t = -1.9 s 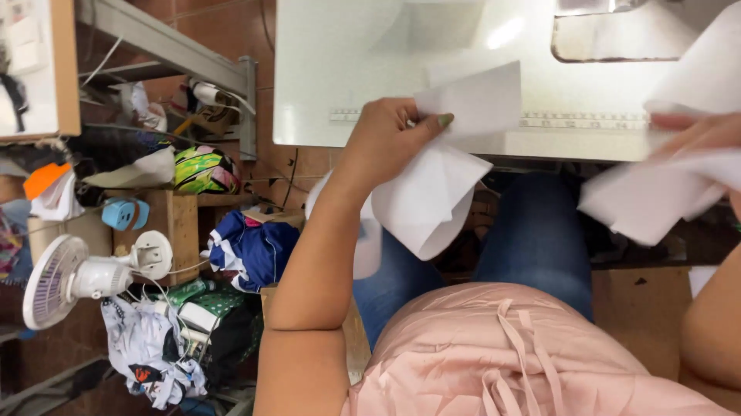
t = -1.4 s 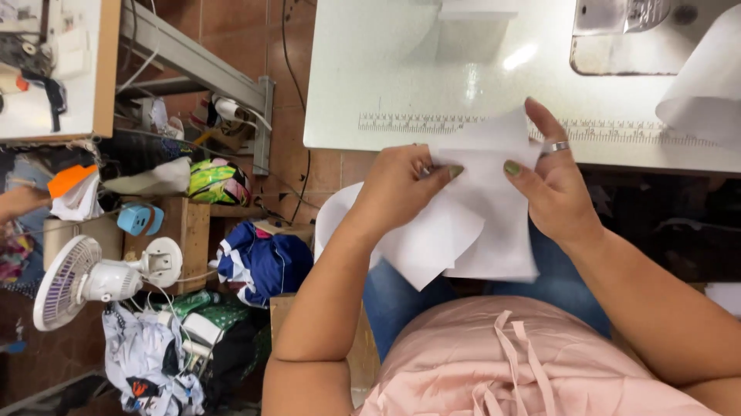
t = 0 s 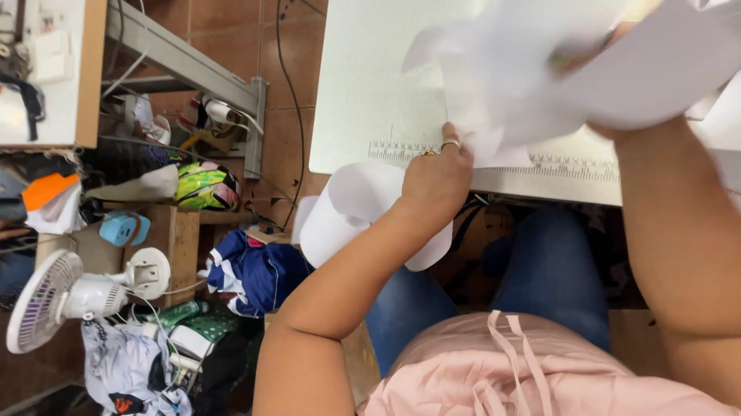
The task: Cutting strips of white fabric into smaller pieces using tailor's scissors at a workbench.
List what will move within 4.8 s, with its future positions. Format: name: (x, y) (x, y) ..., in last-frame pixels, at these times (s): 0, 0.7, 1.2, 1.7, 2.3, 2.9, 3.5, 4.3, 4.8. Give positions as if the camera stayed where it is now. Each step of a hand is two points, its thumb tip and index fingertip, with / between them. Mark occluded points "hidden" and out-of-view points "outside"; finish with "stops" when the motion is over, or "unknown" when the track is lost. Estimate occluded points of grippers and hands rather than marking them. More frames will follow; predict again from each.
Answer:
long white fabric strip: (361, 214) (441, 208) (431, 261) (438, 285) (473, 327) (524, 329) (478, 314) (626, 328) (614, 283)
bunch of cut white fabric pieces: (602, 69) (542, 191) (586, 247) (566, 295) (635, 367) outside outside outside outside
black smartphone: outside outside outside outside outside outside outside (726, 359) (736, 371)
left hand: (448, 173)/(459, 150) (486, 103)/(467, 100) (468, 186)/(469, 178) (477, 211)/(472, 206) (531, 256)/(512, 250) (583, 295)/(570, 291) (529, 279)/(525, 262) (720, 339)/(715, 331) (711, 324)/(706, 321)
right hand: (546, 90)/(552, 80) (522, 155)/(527, 157) (562, 189)/(546, 139) (542, 213)/(544, 201) (547, 237)/(576, 207) (671, 302)/(660, 274) outside (728, 395)/outside outside

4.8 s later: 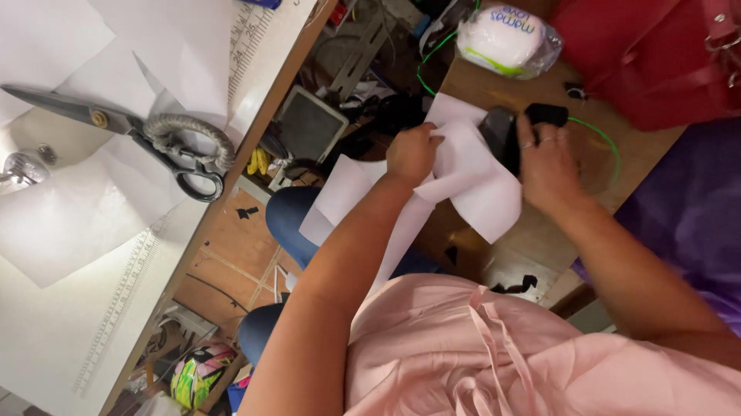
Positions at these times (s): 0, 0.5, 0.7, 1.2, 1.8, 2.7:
long white fabric strip: (353, 202) (369, 192) (372, 199) (358, 285) outside (146, 387)
black smartphone: (500, 136) (486, 147) (497, 151) (523, 132) stops
left hand: (437, 140)/(437, 137) (435, 130)/(442, 126) (448, 128)/(440, 115) (346, 203)/(335, 179) outside (183, 404)/(186, 404)
right hand: (516, 175)/(527, 115) (514, 173)/(489, 120) (518, 173)/(492, 133) (377, 235)/(345, 190) (220, 388)/(215, 381) (73, 400)/(25, 403)

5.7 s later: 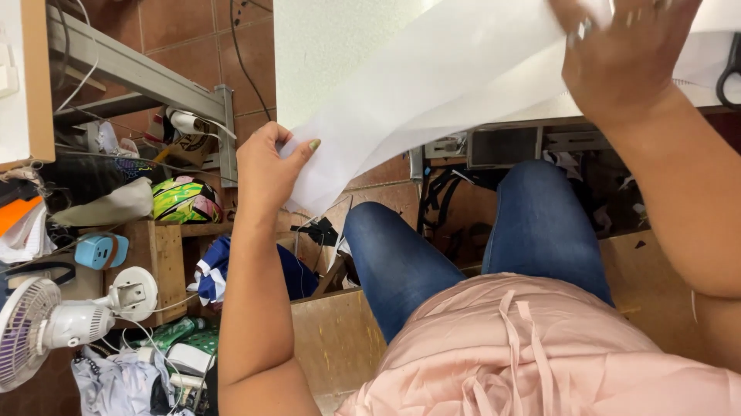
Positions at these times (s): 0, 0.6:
long white fabric strip: (434, 75) (450, 103)
left hand: (314, 143)/(292, 154) (312, 121)/(291, 127)

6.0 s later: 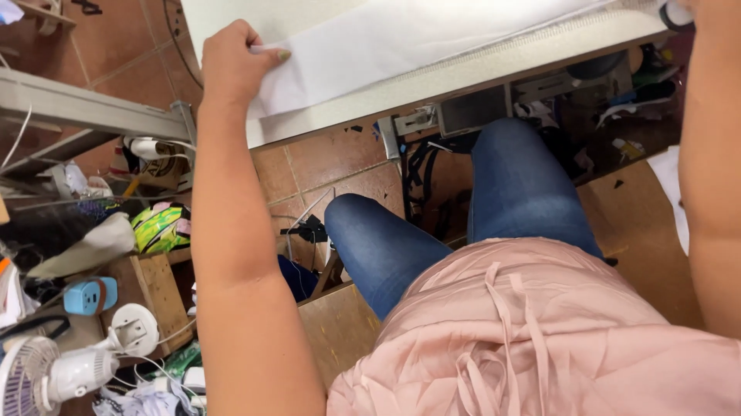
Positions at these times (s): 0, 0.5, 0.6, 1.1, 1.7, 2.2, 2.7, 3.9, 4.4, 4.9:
long white fabric strip: (423, 40) (426, 100) (404, 112) (381, 129) (392, 154) (395, 155) (381, 165) (374, 166) (383, 162) (427, 182)
left hand: (284, 53)/(256, 54) (343, 209)/(313, 135) (388, 190)/(369, 129) (327, 115)/(331, 101) (328, 112)/(330, 94) (325, 110)/(326, 87) (284, 118)/(284, 90) (301, 136)/(301, 126) (302, 135)/(301, 132) (337, 187)/(287, 127)

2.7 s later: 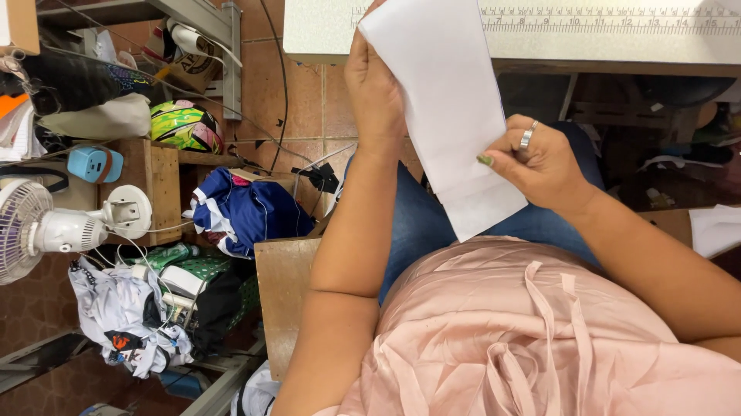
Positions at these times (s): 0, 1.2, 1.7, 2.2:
long white fabric strip: (449, 116) (451, 108) (460, 109) (486, 151)
left hand: (370, 30)/(378, 1) (388, 50)/(390, 41) (398, 44)/(395, 43) (405, 119)/(376, 37)
right hand: (486, 154)/(488, 161) (485, 134)/(498, 86) (493, 118)/(501, 131) (513, 138)/(559, 144)

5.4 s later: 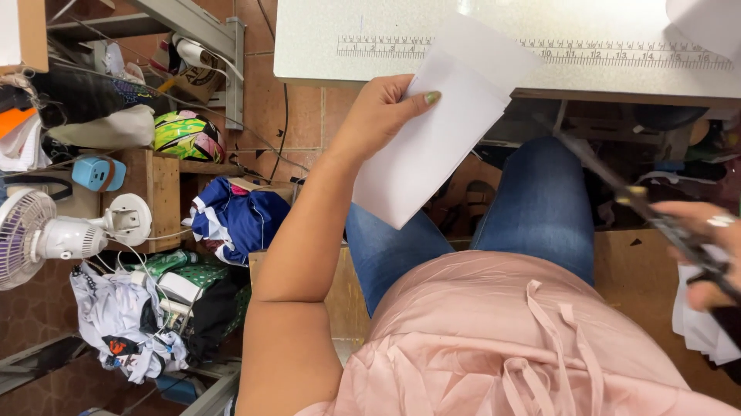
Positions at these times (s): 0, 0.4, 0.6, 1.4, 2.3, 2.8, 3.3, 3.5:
black-handled tailor's scissors: (648, 210) (561, 170) (559, 172) (543, 175) (594, 68) (496, 157) (515, 202) (541, 206)
long white fabric strip: (440, 127) (437, 140) (434, 142) (457, 168) (460, 143) (375, 173) (365, 190) (358, 194)
left hand: (436, 94)/(443, 100) (431, 113)/(441, 111) (431, 115)/(442, 115) (455, 139)/(461, 145) (368, 184)/(375, 169) (329, 123)/(333, 124) (353, 141)/(356, 142) (354, 145)/(357, 145)
right hand: (656, 300)/(637, 205) (586, 253)/(574, 166) (580, 252)/(571, 166) (555, 254)/(555, 175) (556, 71)/(563, 32) (515, 222)/(508, 167) (588, 265)/(524, 214) (568, 214)/(537, 220)

